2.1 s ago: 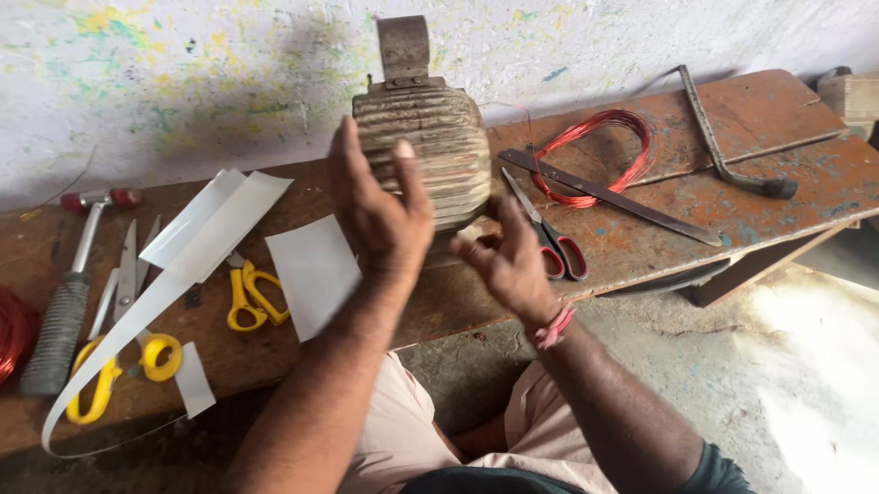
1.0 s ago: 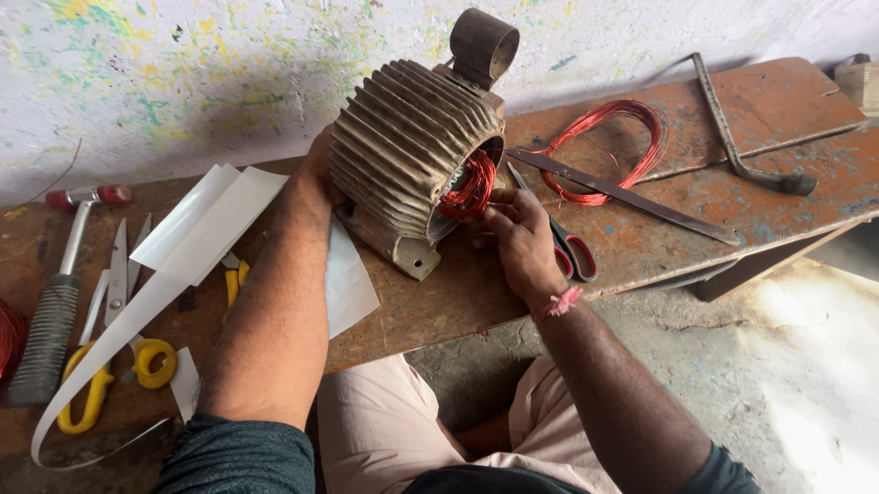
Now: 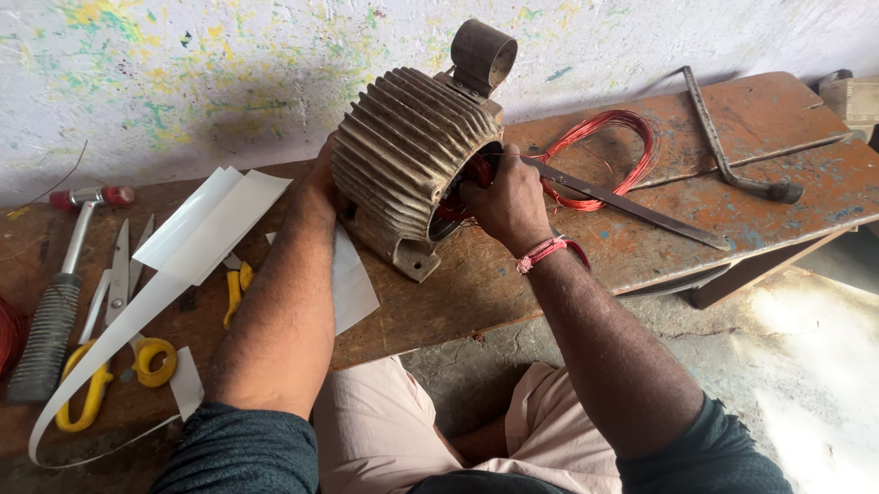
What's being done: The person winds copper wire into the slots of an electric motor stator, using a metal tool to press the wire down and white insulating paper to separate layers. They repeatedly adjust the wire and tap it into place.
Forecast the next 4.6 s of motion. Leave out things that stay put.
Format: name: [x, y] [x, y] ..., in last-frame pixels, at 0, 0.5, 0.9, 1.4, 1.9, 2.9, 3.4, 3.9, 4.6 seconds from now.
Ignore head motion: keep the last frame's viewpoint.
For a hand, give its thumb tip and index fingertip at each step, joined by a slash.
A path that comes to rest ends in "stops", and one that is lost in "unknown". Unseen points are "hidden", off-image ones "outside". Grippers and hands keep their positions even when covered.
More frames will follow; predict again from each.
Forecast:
ribbed metal motor stator with copper windings: [416, 156] [422, 154] [416, 152] [422, 150] [448, 154] [457, 155] stops
left hand: [364, 115]/[392, 131] [347, 99]/[356, 101] [502, 152]/[499, 117] [501, 140]/[497, 121] [515, 160]/[516, 141] [490, 263]/[481, 229] [474, 245]/[479, 222] [475, 249]/[478, 221] [481, 240]/[477, 230]
right hand: [472, 184]/[499, 160] [479, 193]/[507, 160] [476, 248]/[459, 216] [490, 222]/[476, 208] [491, 240]/[457, 219] [579, 198]/[576, 199] [501, 260]/[504, 232] [513, 245]/[517, 231] [507, 243]/[475, 205]

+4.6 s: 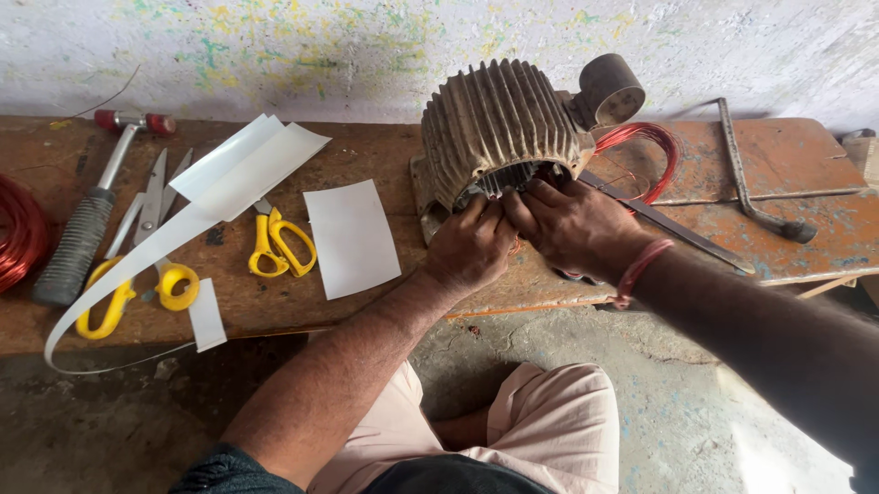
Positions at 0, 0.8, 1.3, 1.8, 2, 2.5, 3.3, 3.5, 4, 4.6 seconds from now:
ribbed metal motor stator with copper windings: [501, 143] [501, 143] [501, 143] [501, 143] [501, 143] [501, 143] [501, 143] [501, 143] [515, 144] [471, 161]
left hand: [506, 226]/[504, 216] [501, 231]/[506, 199] [514, 225]/[506, 207] [508, 247]/[506, 203] [516, 250]/[508, 215] [523, 253]/[507, 223] [152, 182]/[143, 166] [151, 148]/[139, 128] [464, 135]/[470, 101] [489, 224]/[429, 171]
right hand: [533, 231]/[510, 189] [536, 219]/[508, 179] [534, 212]/[514, 180] [556, 215]/[585, 208] [535, 172]/[551, 176] [531, 190]/[559, 179] [532, 193]/[558, 176] [527, 192]/[554, 174] [499, 252]/[556, 201] [544, 187]/[510, 179]

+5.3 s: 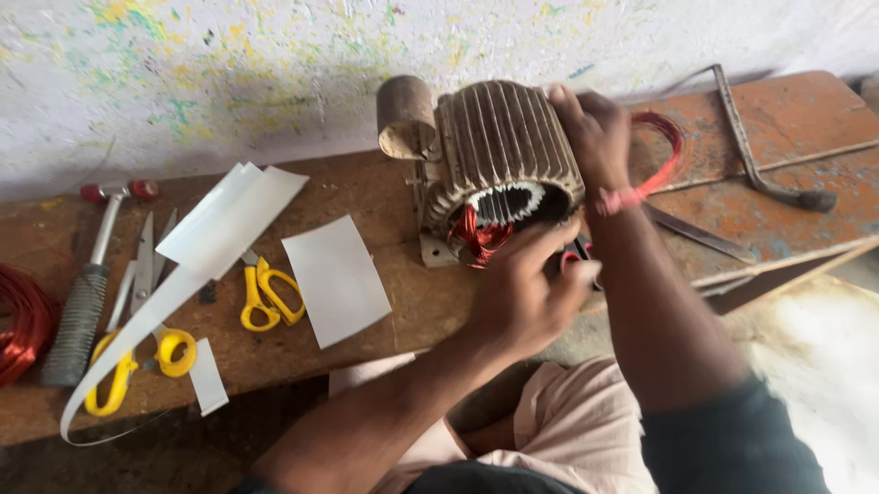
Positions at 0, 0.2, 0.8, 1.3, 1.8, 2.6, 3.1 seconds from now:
left hand: [584, 268]/[552, 218] [453, 238]/[448, 241] [493, 238]/[481, 246] [554, 182]/[575, 145] [552, 188]/[570, 147] [500, 268]/[475, 243] [486, 255]/[471, 255]
right hand: [565, 92]/[555, 104] [616, 167]/[614, 173] [503, 289]/[509, 278] [469, 242]/[477, 237] [481, 219]/[485, 222] [506, 262]/[502, 244] [508, 272]/[503, 255]

